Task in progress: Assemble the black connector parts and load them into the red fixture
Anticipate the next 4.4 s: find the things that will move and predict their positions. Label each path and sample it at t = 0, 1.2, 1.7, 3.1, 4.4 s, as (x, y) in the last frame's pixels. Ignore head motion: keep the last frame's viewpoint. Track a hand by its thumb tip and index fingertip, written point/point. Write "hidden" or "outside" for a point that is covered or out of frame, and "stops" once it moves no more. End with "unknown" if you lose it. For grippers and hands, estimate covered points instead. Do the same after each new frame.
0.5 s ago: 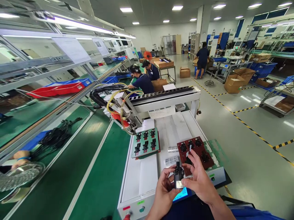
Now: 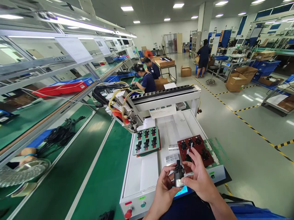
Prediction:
black connector part: (179, 174) (171, 170) (183, 189) (169, 178) hidden
black connector part: hidden (200, 157) (184, 173) (175, 167) hidden
black connector part: (205, 155) (205, 155) (205, 155) (205, 155) (185, 176)
left hand: (182, 186)/(174, 171) (169, 171)/(167, 164) (184, 185)/(187, 172) (175, 178)/(169, 162) unknown
right hand: (184, 176)/(192, 149) (196, 156)/(200, 145) (187, 153)/(195, 140) (182, 171)/(193, 153) (192, 163)/(193, 152)

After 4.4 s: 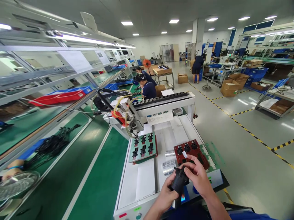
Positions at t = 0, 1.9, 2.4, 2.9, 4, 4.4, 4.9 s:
black connector part: (180, 180) (179, 174) hidden hidden hidden hidden hidden
right hand: (185, 167)/(187, 156) (185, 184)/(179, 184) unknown

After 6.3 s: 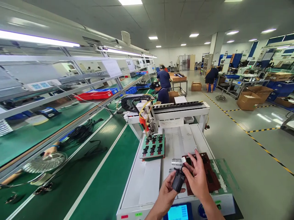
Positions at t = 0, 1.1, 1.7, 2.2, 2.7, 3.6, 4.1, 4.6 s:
black connector part: (178, 180) (177, 179) (173, 180) (176, 189) (173, 188) (169, 185) (171, 189) hidden
black connector part: (196, 160) (196, 160) (196, 160) (200, 160) (193, 166) (179, 178) (181, 180) hidden
left hand: (178, 190)/(179, 172) (179, 190)/(174, 174) (177, 191)/(172, 171) (181, 183)/(180, 180) unknown
right hand: (187, 166)/(195, 151) (183, 187)/(183, 174) (197, 161)/(203, 151) (197, 157)/(207, 146) (192, 174)/(198, 158) (182, 182)/(192, 163) (179, 186)/(187, 163) (205, 156)/(210, 150)

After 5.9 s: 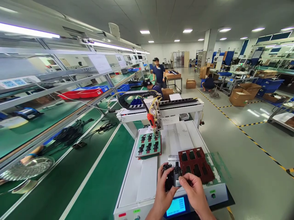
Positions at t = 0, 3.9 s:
left hand: (177, 182)/(173, 169) (188, 176)/(186, 161)
right hand: (180, 177)/(181, 186) (189, 172)/(186, 165)

